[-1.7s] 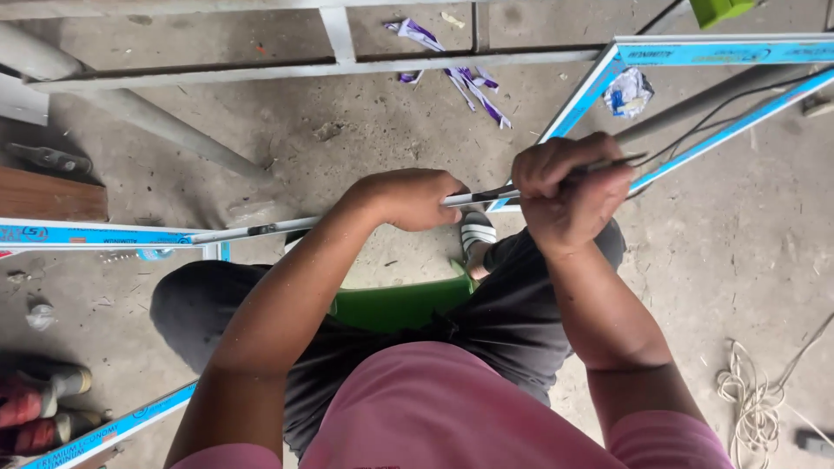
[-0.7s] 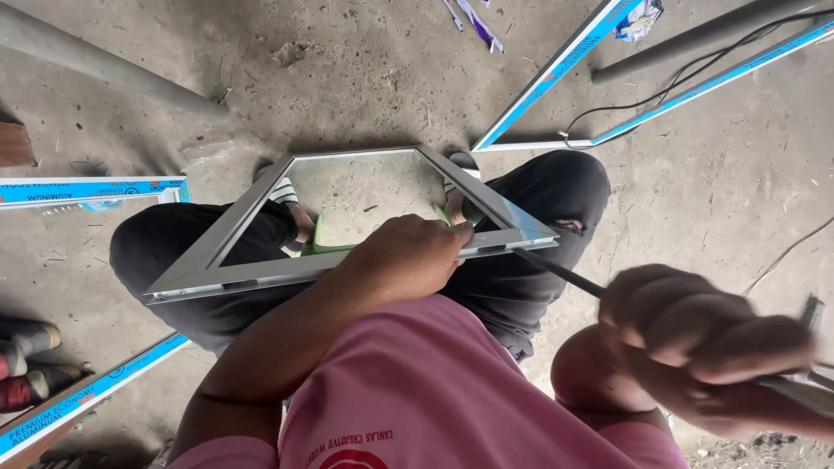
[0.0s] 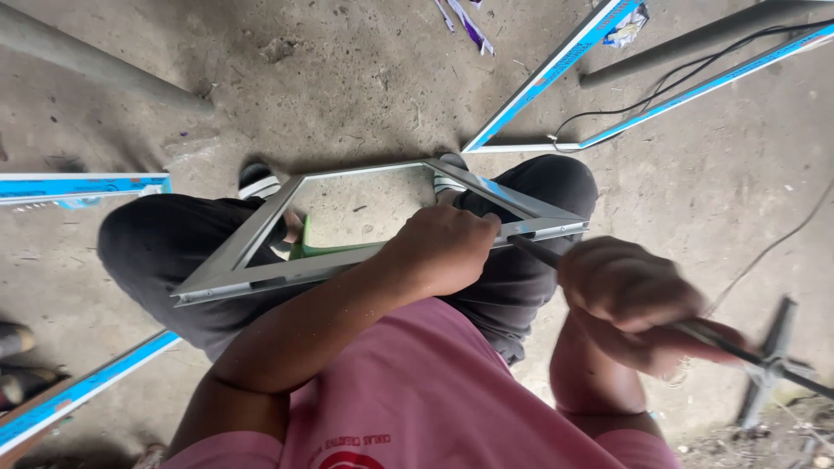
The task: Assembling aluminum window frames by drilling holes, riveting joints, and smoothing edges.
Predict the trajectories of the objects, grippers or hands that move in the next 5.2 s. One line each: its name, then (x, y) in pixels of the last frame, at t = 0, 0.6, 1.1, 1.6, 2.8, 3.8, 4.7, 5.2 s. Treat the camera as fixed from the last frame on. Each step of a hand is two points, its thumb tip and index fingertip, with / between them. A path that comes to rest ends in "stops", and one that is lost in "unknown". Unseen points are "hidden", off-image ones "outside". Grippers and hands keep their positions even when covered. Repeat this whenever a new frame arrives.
silver aluminum window frame: (367, 255) (357, 258) (356, 261) (351, 260) (360, 264) (358, 265) (359, 258) (359, 257)
dark metal hand file: (645, 306) (635, 315) (607, 303) (587, 300) (593, 330) (607, 339) (578, 325) (591, 329)
right hand: (735, 367)/(636, 335) (757, 385)/(637, 345) (710, 364)/(604, 329) (617, 325)/(586, 322) (602, 364)/(581, 352) (706, 408)/(604, 355) (583, 381)/(575, 362) (680, 412)/(585, 354)

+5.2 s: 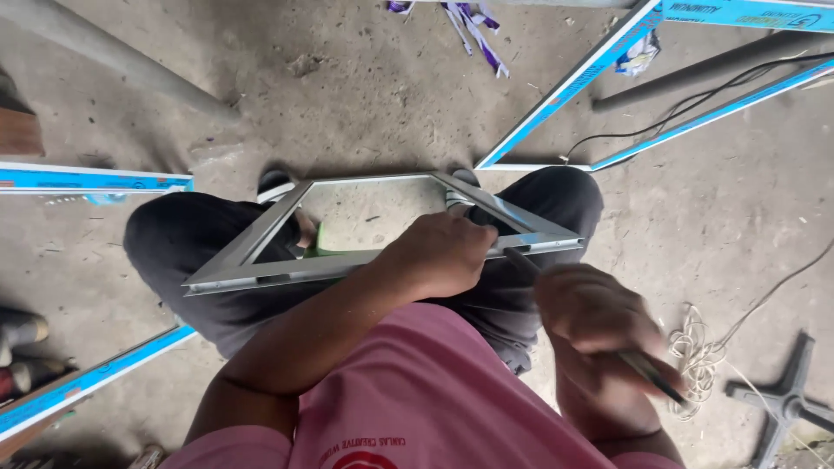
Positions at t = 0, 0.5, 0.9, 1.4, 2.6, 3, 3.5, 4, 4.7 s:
dark metal hand file: (589, 323) (609, 323) (616, 300) (654, 313) (652, 312) (673, 331) (673, 324) (655, 316) (662, 321)
right hand: (670, 396)/(584, 351) (699, 378)/(603, 341) (719, 366)/(619, 333) (759, 372)/(653, 332) (746, 366)/(657, 335) (634, 327)/(687, 344) (775, 393)/(665, 341) (761, 372)/(648, 327) (747, 371)/(638, 334)

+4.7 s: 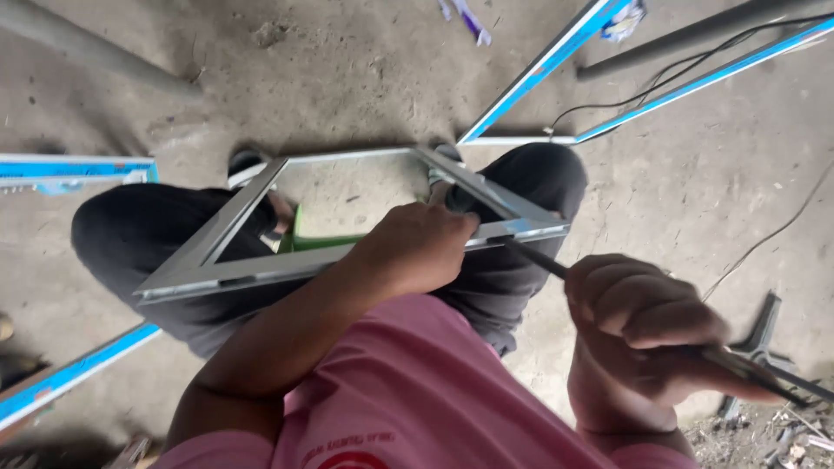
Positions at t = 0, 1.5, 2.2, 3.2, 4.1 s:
dark metal hand file: (658, 323) (645, 300) (670, 311) (693, 344) (656, 317)
right hand: (749, 382)/(631, 334) (762, 373)/(632, 326) (790, 382)/(640, 333) outside/(710, 376) (774, 372)/(649, 340)

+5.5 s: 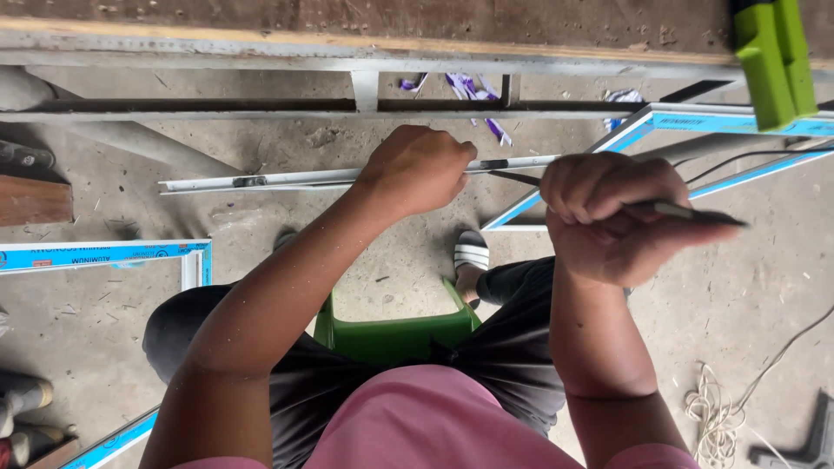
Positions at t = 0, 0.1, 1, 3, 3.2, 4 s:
silver aluminum window frame: (352, 176) (352, 174) (362, 239) stops
dark metal hand file: (612, 198) (630, 199) (563, 318) (587, 290) (582, 279) (587, 261)
left hand: (456, 176)/(452, 170) (468, 190)/(453, 171) (468, 240)/(456, 234) (477, 235)/(456, 223) (479, 237)/(467, 218) (473, 236)/(461, 223)
right hand: (729, 227)/(604, 207) (732, 236)/(609, 213) (604, 379)/(560, 341) (619, 273)/(601, 292) (578, 251)/(577, 282) (599, 236)/(574, 270)

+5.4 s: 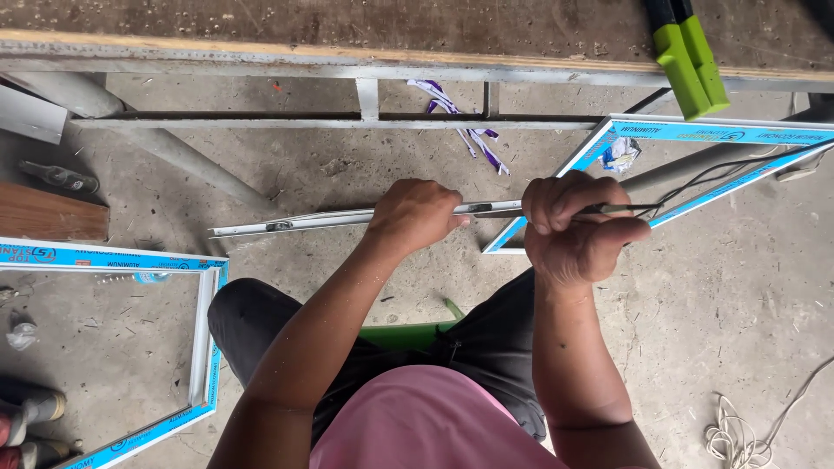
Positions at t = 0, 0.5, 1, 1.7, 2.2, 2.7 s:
dark metal hand file: (567, 211) (557, 212) (540, 207) (541, 200) (526, 194) (537, 186)
right hand: (648, 229)/(562, 217) (631, 226)/(551, 224) (578, 198)/(524, 211) (577, 188)/(522, 203) (579, 181)/(519, 198) (589, 172)/(525, 186)

